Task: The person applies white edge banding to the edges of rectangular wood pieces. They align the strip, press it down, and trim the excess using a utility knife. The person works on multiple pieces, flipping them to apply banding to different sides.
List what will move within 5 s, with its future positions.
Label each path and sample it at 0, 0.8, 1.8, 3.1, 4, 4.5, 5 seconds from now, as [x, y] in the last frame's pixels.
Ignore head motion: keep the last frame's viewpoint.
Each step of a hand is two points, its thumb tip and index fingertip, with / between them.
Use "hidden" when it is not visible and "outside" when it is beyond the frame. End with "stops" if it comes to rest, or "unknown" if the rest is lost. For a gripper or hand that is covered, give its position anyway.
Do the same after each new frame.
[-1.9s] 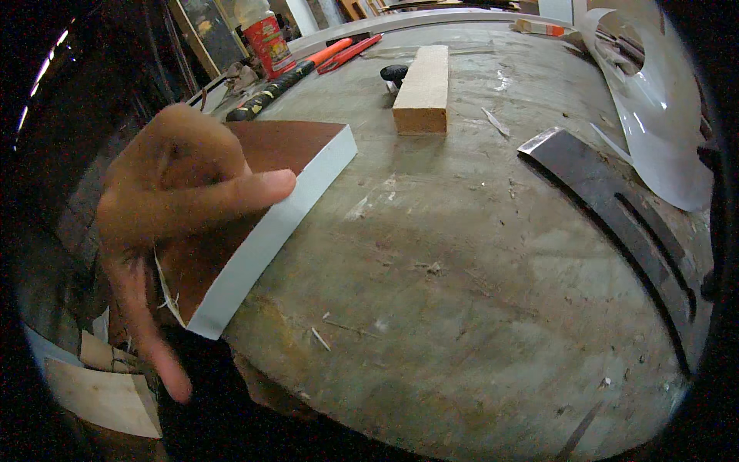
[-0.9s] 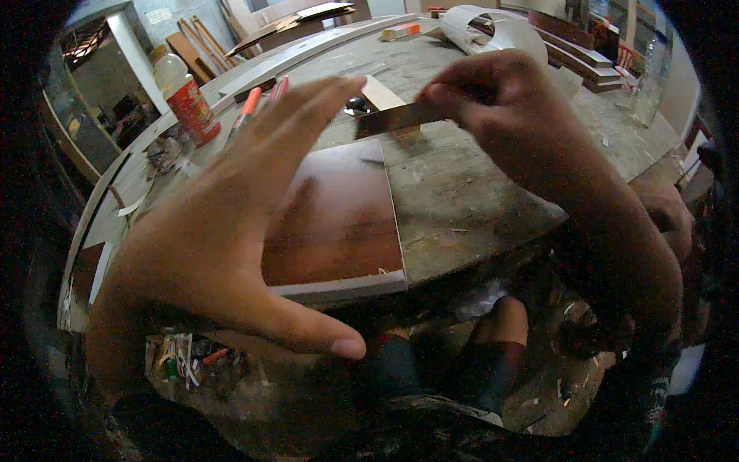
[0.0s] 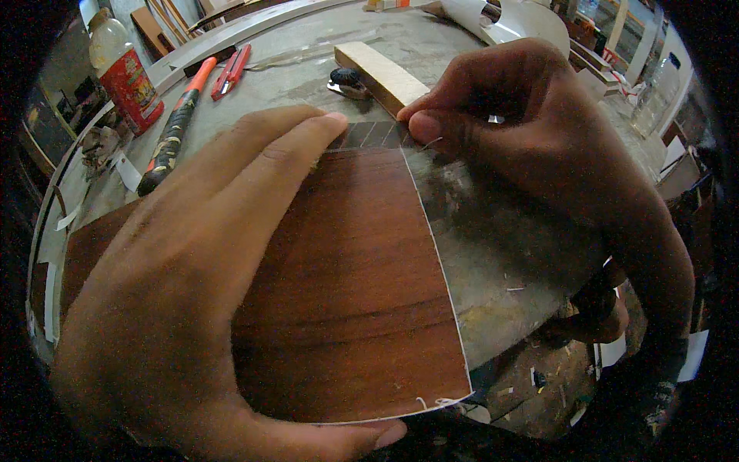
snap-off utility knife blade: [375, 135] [383, 159] [387, 212] [362, 300] hidden hidden hidden
left hand: [305, 360]/[271, 169] [298, 317]/[258, 198] [293, 327]/[273, 236] [363, 418]/[328, 187] [169, 379]/[71, 265] [302, 339]/[305, 179] [231, 379]/[255, 257]
right hand: [422, 139]/[431, 138] [435, 155]/[453, 155] [439, 218]/[462, 202] [459, 344]/[482, 329] [477, 338]/[490, 323] [391, 336]/[398, 320] [388, 328]/[393, 313]

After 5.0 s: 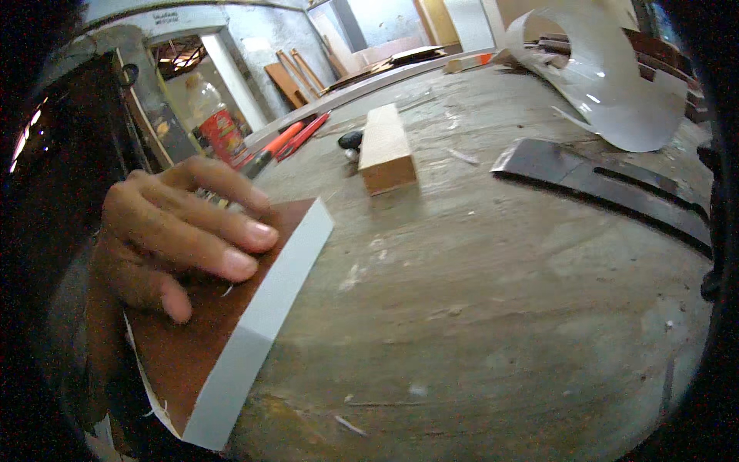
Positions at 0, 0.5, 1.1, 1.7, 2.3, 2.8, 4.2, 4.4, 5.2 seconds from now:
large brown wood panel with white edging: [202, 306] [202, 306] [250, 303] [247, 334] [230, 372] [317, 329] stops
snap-off utility knife blade: hidden hidden hidden hidden outside outside outside outside [282, 273]
left hand: [167, 334]/[228, 271] [130, 383]/[215, 278] [171, 362]/[188, 355] [291, 445]/[329, 261] [206, 421]/[331, 381] [217, 411]/[284, 396] [281, 446]/[316, 418] unknown
right hand: [447, 413]/[461, 399] [453, 434]/[463, 418] outside unknown

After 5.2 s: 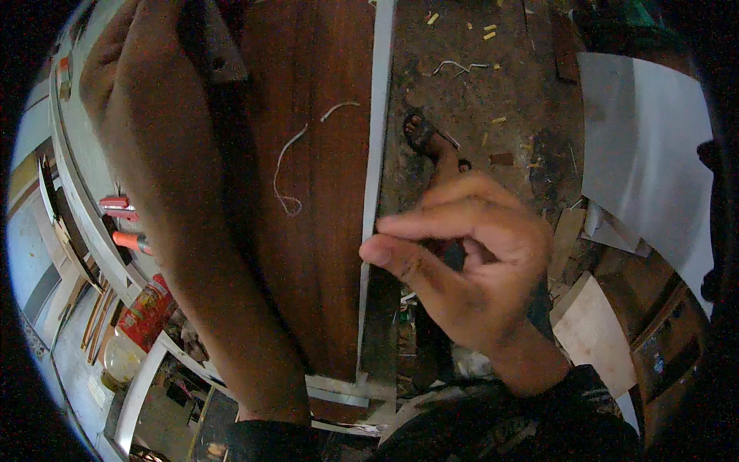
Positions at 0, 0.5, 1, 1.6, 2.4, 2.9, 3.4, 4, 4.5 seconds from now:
snap-off utility knife blade: [222, 40] [208, 59] [205, 64] hidden hidden hidden hidden hidden hidden
left hand: outside outside outside/[227, 4] [253, 147]/[279, 182] [329, 307]/[328, 303] [351, 319]/[345, 312] [350, 307]/[343, 300] [369, 296]/[362, 286] [379, 279]/[370, 270]
right hand: [368, 258]/[392, 228] [369, 167]/[402, 164] [371, 36]/[404, 41] [340, 108]/[382, 119] [365, 343]/[407, 353] [387, 376]/[410, 385] [395, 388]/[411, 387] [399, 376]/[409, 378] [418, 314]/[430, 327]

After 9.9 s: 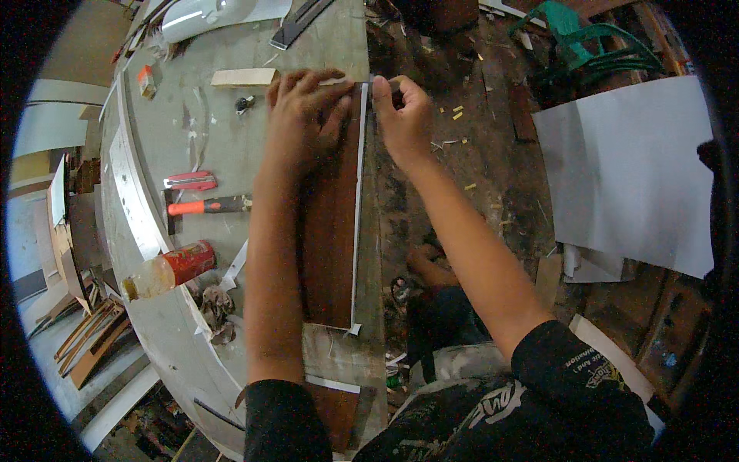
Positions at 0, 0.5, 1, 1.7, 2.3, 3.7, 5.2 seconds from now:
snap-off utility knife blade: [363, 85] [361, 93] [358, 117] [355, 162] [352, 177] [350, 213] [344, 304]
left hand: [344, 103]/[348, 81] [342, 126]/[347, 87] [370, 195]/[341, 116] [370, 244]/[341, 159] [358, 234]/[339, 172] [335, 268]/[337, 222] [326, 306]/[333, 297]
right hand: [374, 76]/[381, 92] [372, 84]/[380, 95] [371, 108]/[376, 120] [368, 149]/[372, 161] [364, 168]/[371, 183] [356, 203]/[364, 195] [354, 301]/[361, 297]

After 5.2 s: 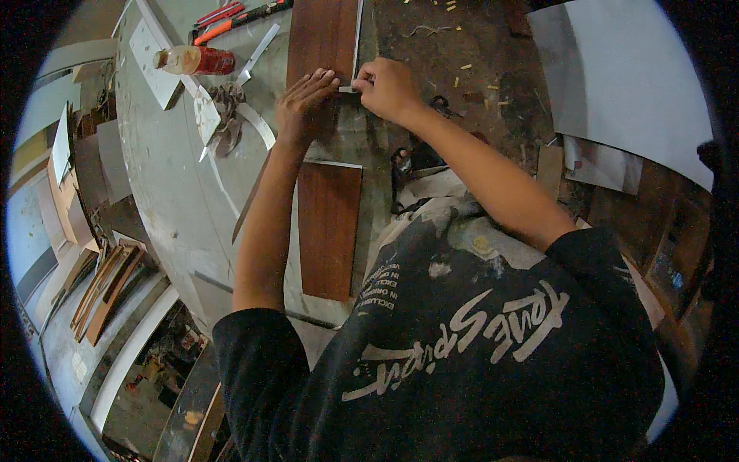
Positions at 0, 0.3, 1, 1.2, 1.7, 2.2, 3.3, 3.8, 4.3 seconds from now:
large brown wood panel with white edging: [323, 25] [323, 25] [323, 25] [323, 25] [323, 25] [323, 25] [324, 11] outside outside
snap-off utility knife blade: [346, 89] [344, 87] [349, 83] [341, 82] [355, 147] [386, 105] [467, 53] [440, 59] outside
thin white edge banding offcut: hidden [360, 33] [360, 33] [354, 36] [275, 137] [322, 125] [322, 125] hidden hidden
left hand: [330, 94]/[337, 79] [330, 92]/[337, 79] [344, 93]/[346, 74] [347, 96]/[343, 70] [270, 159]/[274, 162] [292, 128]/[269, 102] [345, 70]/[308, 40] [361, 3]/outside outside
right hand: [356, 86]/[362, 83] [353, 87]/[360, 84] [352, 79]/[358, 75] [345, 79]/[350, 71] [377, 146]/[385, 139] [411, 118]/[416, 121] [481, 60]/[482, 68] [447, 61]/[449, 66] outside

